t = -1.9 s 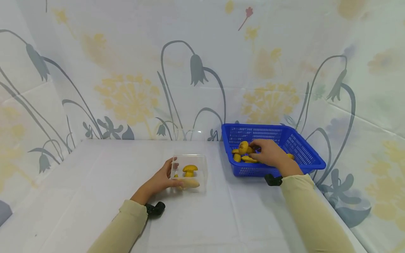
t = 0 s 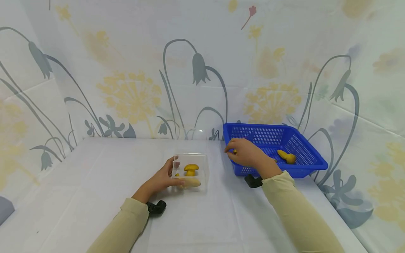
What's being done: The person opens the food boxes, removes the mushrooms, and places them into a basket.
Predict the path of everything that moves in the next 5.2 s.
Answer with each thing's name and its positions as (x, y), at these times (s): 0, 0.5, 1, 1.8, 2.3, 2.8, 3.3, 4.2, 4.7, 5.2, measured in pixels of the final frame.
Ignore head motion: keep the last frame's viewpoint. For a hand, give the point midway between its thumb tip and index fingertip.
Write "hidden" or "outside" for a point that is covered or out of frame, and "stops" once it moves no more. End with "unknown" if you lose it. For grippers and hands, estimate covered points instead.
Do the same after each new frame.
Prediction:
yellow toy mushroom: (189, 181) (189, 181) (189, 181) (189, 181) (189, 181) (189, 181) (189, 181) (186, 174) (189, 167) (195, 156)
right hand: (228, 154) (213, 158) (204, 162) (194, 168) (191, 172) (189, 175) (189, 177) (189, 174) (192, 164) (198, 155)

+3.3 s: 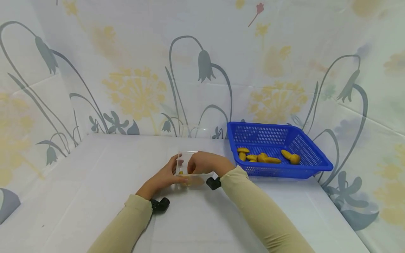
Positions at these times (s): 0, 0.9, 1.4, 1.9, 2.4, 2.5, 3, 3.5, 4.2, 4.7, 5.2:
yellow toy mushroom: (192, 180) (189, 172) (193, 165) (199, 155) (211, 147) (213, 145) (228, 142) (236, 139) (245, 144) (246, 149) (248, 157)
right hand: (192, 175) (192, 172) (196, 162) (202, 154) (214, 146) (216, 145) (230, 141) (239, 139) (248, 144) (247, 148) (246, 150)

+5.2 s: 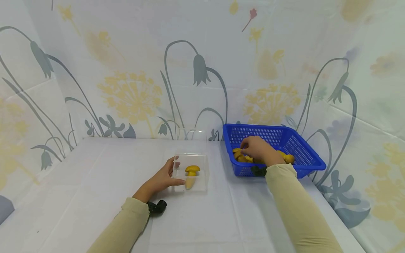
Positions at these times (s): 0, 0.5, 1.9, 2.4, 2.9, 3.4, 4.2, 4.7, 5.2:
yellow toy mushroom: (191, 176) (191, 176) (191, 176) (191, 176) (191, 176) (189, 177) (186, 174) (187, 174) (192, 165)
right hand: (241, 151) (235, 150) (212, 154) (201, 160) (194, 165) (193, 169) (189, 170) (185, 169) (190, 159)

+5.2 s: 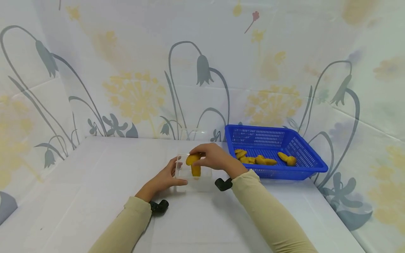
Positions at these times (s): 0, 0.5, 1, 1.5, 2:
yellow toy mushroom: (195, 165) (203, 155) (214, 149) (228, 146) (240, 144)
right hand: (193, 159) (203, 149) (215, 142) (230, 139) (243, 136)

